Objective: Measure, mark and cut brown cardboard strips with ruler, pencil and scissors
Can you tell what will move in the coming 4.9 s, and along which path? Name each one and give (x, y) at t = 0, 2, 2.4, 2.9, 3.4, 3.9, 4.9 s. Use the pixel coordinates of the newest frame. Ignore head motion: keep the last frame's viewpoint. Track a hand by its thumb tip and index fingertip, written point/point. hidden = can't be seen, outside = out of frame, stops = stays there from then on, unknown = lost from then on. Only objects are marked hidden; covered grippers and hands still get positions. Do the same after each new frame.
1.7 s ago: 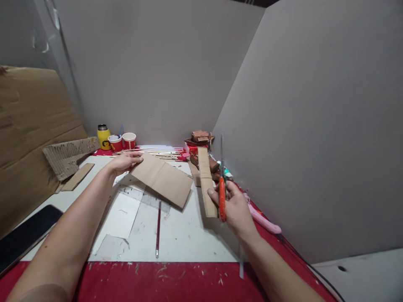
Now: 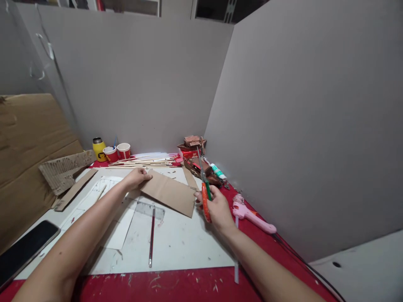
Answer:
wide brown cardboard rectangle: (169, 193) (145, 162) (148, 166) (150, 168) (152, 169) (155, 173) (155, 172)
scissors with orange and green handles: (204, 185) (197, 203) (194, 205) (194, 205) (195, 207) (197, 207) (197, 205)
left hand: (152, 175)/(150, 173) (156, 180)/(157, 164) (158, 180)/(158, 165) (159, 182)/(161, 169) (160, 182)/(166, 173) (162, 186)/(166, 174) (162, 185)/(168, 175)
right hand: (193, 190)/(200, 191) (196, 216)/(184, 218) (190, 217)/(186, 221) (189, 215)/(192, 227) (188, 216)/(193, 230) (189, 213)/(188, 223) (190, 212)/(187, 217)

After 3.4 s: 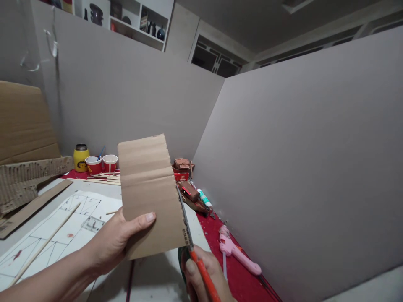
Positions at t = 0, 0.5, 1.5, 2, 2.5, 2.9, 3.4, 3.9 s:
wide brown cardboard rectangle: (151, 195) (154, 200) (154, 200) (163, 213) (153, 231) (154, 242) (156, 246) (157, 250)
scissors with orange and green handles: (191, 246) (192, 245) (191, 241) (197, 240) (203, 238) (191, 244) (192, 237) (192, 237)
left hand: (156, 212)/(160, 198) (158, 217)/(160, 198) (158, 216)/(163, 200) (171, 239)/(179, 225) (154, 205)/(159, 197) (154, 211)/(161, 202) (156, 219)/(163, 210) (159, 222)/(166, 212)
right hand: (185, 259)/(186, 277) (185, 255)/(179, 266) (184, 252)/(177, 257) unknown

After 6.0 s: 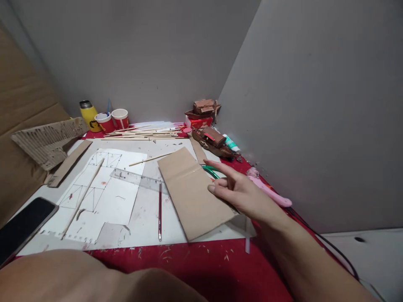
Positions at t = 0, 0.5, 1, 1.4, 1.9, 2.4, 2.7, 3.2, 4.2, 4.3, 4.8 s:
wide brown cardboard rectangle: (194, 191) (187, 202) (184, 171) (192, 199) (193, 199) (194, 201) (241, 175) (198, 177) (240, 153) (237, 153) (227, 154)
right hand: (207, 186)/(202, 163) (204, 196)/(194, 172) (206, 182)/(202, 174) (202, 189)/(194, 187) (206, 182)/(199, 188) (206, 179)/(200, 188) (238, 176)/(236, 170) (251, 160)/(258, 141) (284, 148)/(272, 159) (280, 148)/(270, 160) (265, 148)/(260, 153)

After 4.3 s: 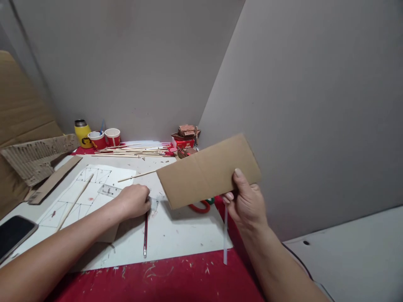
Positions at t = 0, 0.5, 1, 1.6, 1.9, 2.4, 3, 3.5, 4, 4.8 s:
wide brown cardboard rectangle: (209, 172) (203, 172) (202, 176) (183, 198) (188, 167) (181, 164) (189, 172) (187, 176) (181, 177) (176, 177)
clear plastic ruler: (127, 194) (126, 194) (126, 193) (142, 177) (132, 173) (133, 172) (134, 172) (147, 178) (134, 184) (116, 195)
left hand: (151, 203)/(148, 198) (146, 207)/(148, 207) (149, 200)/(145, 196) (155, 171)/(149, 174) (148, 156)/(144, 161) (156, 173)/(154, 162) (147, 175)/(163, 170) (161, 187)/(162, 159) (155, 161)/(145, 174) (134, 165)/(132, 161)
right hand: (234, 169)/(232, 177) (226, 168)/(225, 172) (223, 168)/(226, 173) (207, 177)/(208, 179) (215, 173)/(214, 173) (214, 172)/(208, 175) (216, 171)/(216, 164) (211, 175)/(212, 166) (213, 171)/(208, 185) (206, 179)/(213, 161)

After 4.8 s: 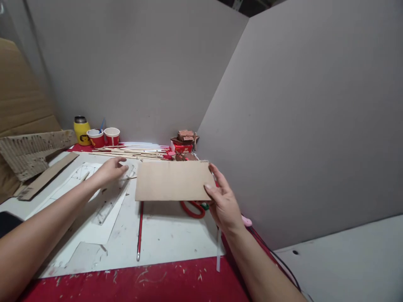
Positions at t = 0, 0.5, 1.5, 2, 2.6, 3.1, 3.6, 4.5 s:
wide brown cardboard rectangle: (174, 180) (171, 181) (175, 200) (181, 183) (175, 199) (175, 224) (177, 234) (174, 218)
clear plastic ruler: (113, 195) (113, 207) stops
left hand: (133, 165)/(130, 161) (153, 175)/(154, 170) (158, 183)/(162, 181) (155, 174)/(155, 179) (159, 179)/(152, 186) (170, 191)/(161, 203) (163, 180)/(154, 191) (173, 195)/(168, 202)
right hand: (204, 185)/(211, 166) (204, 184)/(200, 173) (198, 196)/(190, 190) (201, 184)/(197, 178) (202, 183)/(185, 185) (186, 196)/(176, 198) (184, 204)/(178, 210) (185, 198)/(179, 205)

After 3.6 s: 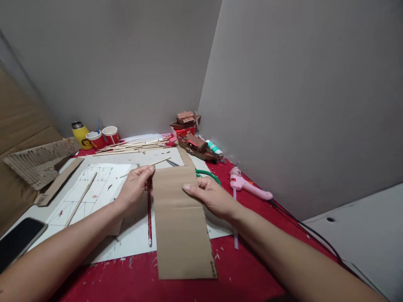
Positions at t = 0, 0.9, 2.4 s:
wide brown cardboard rectangle: (181, 218) (177, 203) (178, 207)
left hand: (159, 167)/(153, 180) (171, 180)/(170, 189) (173, 187)/(174, 196)
right hand: (183, 187)/(180, 195) (184, 181)/(181, 190) (181, 184)/(176, 187)

